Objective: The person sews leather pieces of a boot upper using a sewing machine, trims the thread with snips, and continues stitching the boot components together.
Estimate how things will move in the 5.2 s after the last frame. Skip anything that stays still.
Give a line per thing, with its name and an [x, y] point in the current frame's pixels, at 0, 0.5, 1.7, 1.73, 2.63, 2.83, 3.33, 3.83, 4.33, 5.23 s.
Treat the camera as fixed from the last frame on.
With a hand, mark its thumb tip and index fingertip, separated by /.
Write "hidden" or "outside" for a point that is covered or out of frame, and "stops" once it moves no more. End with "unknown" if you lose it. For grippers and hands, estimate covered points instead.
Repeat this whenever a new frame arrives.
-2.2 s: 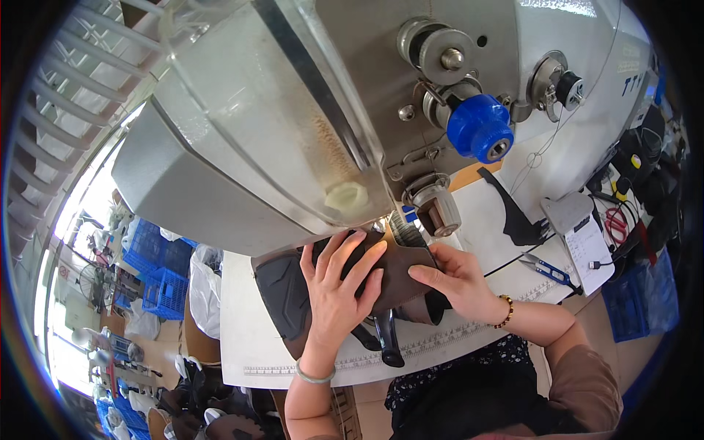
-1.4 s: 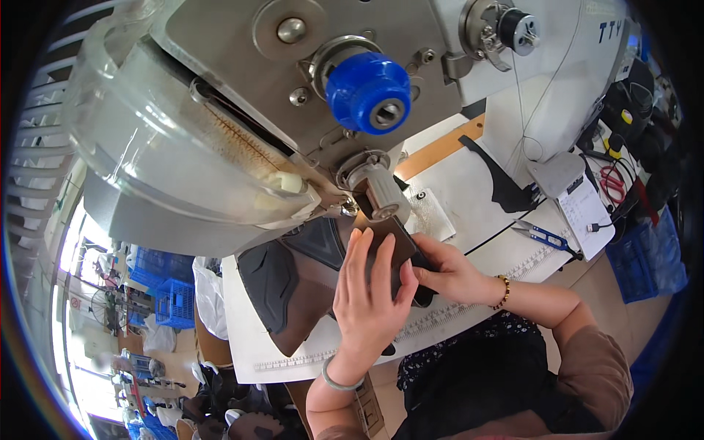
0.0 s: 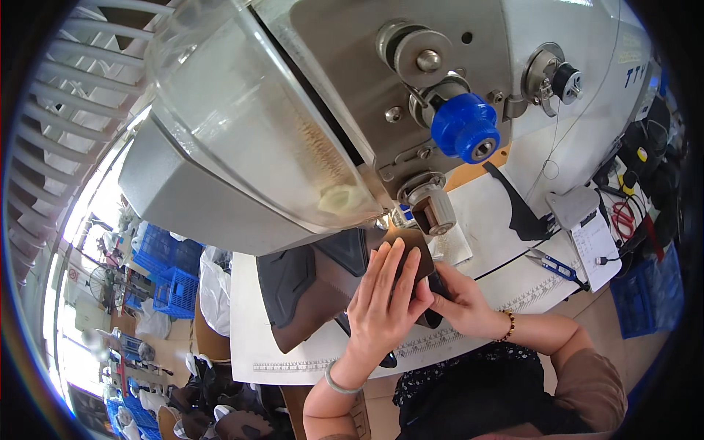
brown and black leather boot upper: [336, 275] [333, 270] [352, 250] [349, 250] [377, 251] [379, 250] [369, 256] [330, 253] [328, 255] [344, 280]
left hand: [412, 277]/[414, 253] [402, 276]/[405, 249] [384, 268]/[390, 251] [383, 268]/[389, 251] [371, 256]/[375, 247] [369, 253]/[372, 244] [362, 259]/[364, 236] [362, 271]/[369, 236] [366, 275]/[369, 233] [265, 299]/[240, 301]
right hand: [423, 299]/[417, 275] [407, 300]/[404, 274] [456, 219]/[429, 203] [453, 220]/[426, 204] [443, 231]/[423, 218] [440, 228]/[418, 210] [441, 221]/[415, 201] [417, 199]/[403, 198] [422, 199]/[403, 198] [403, 265]/[404, 269]

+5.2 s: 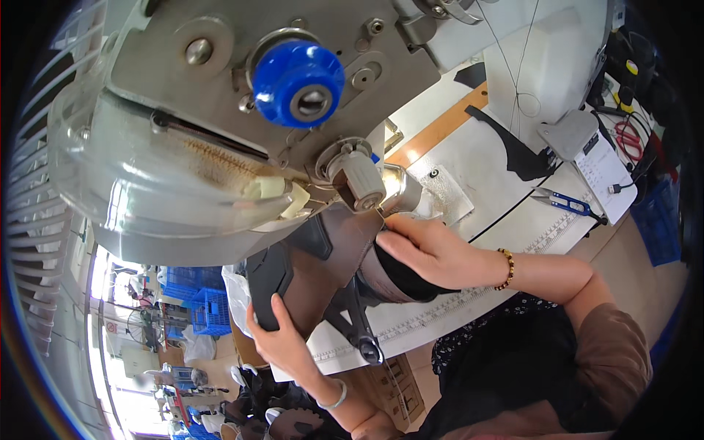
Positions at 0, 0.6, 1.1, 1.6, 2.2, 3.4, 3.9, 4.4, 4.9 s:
brown and black leather boot upper: [339, 264] [352, 259] [334, 266] [330, 272] [340, 266] [331, 266] [342, 266] [344, 274] [346, 279]
left hand: [272, 300]/[252, 307] [370, 273]/[347, 240] [370, 260]/[376, 230] [377, 255]/[376, 227] [369, 253]/[368, 226] [362, 245]/[365, 218] [336, 234]/[329, 222] [373, 232]/[362, 218] [367, 235]/[348, 206]
right hand: [389, 237]/[395, 241] [395, 244]/[396, 247] [396, 249]/[397, 249] [400, 241]/[397, 244] [388, 228]/[396, 236] [390, 248]/[381, 230] [391, 266]/[392, 255] [403, 259]/[394, 251] [406, 238]/[411, 231]

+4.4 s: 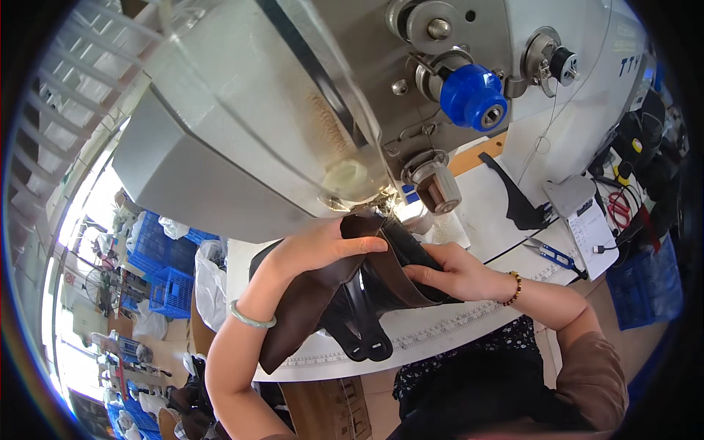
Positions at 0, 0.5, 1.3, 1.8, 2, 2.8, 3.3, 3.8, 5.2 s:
brown and black leather boot upper: [347, 280] [347, 286] [384, 314] [398, 313] [405, 310] [407, 305] [403, 303] [400, 303] [349, 258]
left hand: [387, 246]/[373, 232] [379, 248]/[361, 217] [398, 249]/[357, 208] [406, 253]/[369, 207] [409, 250]/[364, 209] [408, 243]/[370, 207] [404, 236]/[374, 204] [395, 233]/[375, 210] [410, 301]/[377, 280]
right hand: [408, 276]/[397, 268] [416, 257]/[418, 253] [424, 229]/[430, 236] [422, 219]/[423, 222] [424, 211]/[417, 213] [423, 219]/[431, 213] [420, 214]/[428, 204] [422, 208]/[416, 196] [429, 309]/[425, 279]

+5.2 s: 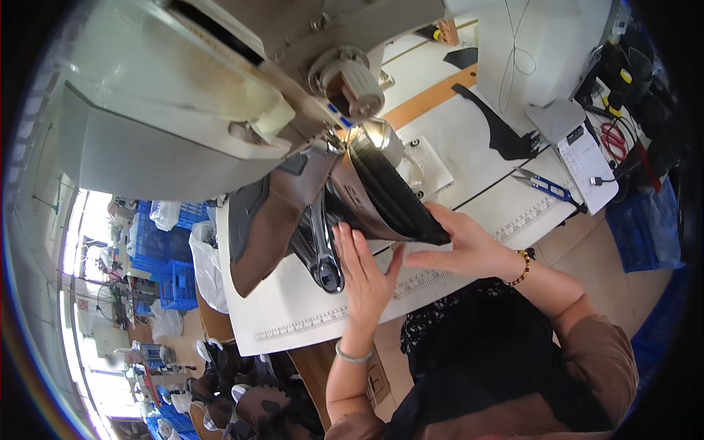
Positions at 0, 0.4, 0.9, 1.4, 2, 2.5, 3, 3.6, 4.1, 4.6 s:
brown and black leather boot upper: [319, 209] [320, 222] [312, 211] [312, 210] [318, 224] [315, 219] [310, 219] [305, 213] [314, 212] [310, 216]
left hand: [396, 247]/[352, 228] [395, 262]/[342, 210] [381, 224]/[350, 183] [383, 220]/[358, 177] [397, 206]/[369, 171] [386, 220]/[362, 179] [370, 212]/[361, 171] [367, 209]/[353, 168] [370, 221]/[366, 192] [359, 231]/[366, 192]
right hand: [411, 253]/[402, 220] [407, 256]/[416, 240] [380, 201]/[370, 198] [380, 205]/[367, 196] [391, 197]/[380, 198] [386, 212]/[374, 205] [386, 217]/[377, 217] [381, 215]/[369, 212] [388, 217]/[371, 201] [389, 222]/[378, 210]

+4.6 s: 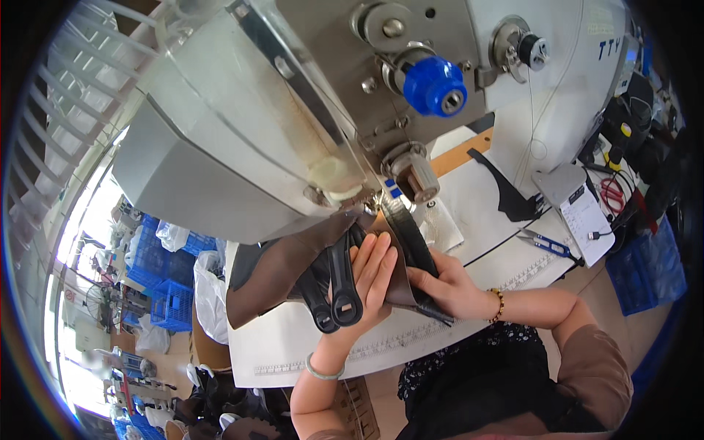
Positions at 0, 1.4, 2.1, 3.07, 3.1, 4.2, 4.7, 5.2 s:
left hand: [377, 281]/[391, 248] [371, 290]/[390, 243] [372, 286]/[390, 235] [375, 278]/[385, 238] [375, 278]/[384, 238] [368, 271]/[382, 231] [366, 270]/[379, 227] [359, 273]/[375, 228]
right hand: [408, 276]/[397, 264] [412, 288]/[404, 284] [413, 281]/[407, 279] [405, 269]/[396, 266] [405, 268]/[395, 265] [415, 233]/[396, 246] [420, 234]/[410, 253] [407, 236]/[401, 247]

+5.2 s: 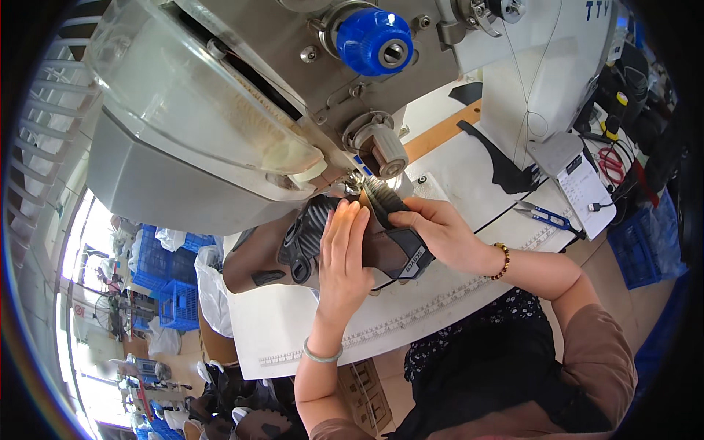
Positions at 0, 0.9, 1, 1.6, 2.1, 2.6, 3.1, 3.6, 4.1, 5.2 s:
left hand: [349, 257]/[361, 209] [354, 258]/[368, 212] [354, 260]/[367, 214] [360, 260]/[372, 212] [355, 254]/[369, 210] [350, 256]/[369, 212] [355, 254]/[368, 216] [351, 240]/[366, 211] [350, 242]/[365, 214] [374, 232]/[362, 206]
right hand: [395, 216]/[390, 227] [396, 221]/[389, 232] [395, 223]/[388, 234] [398, 219]/[386, 225] [397, 215]/[385, 223] [398, 211]/[400, 229] [396, 214]/[397, 231] [395, 203]/[393, 222] [397, 197]/[388, 213] [404, 144]/[404, 166]

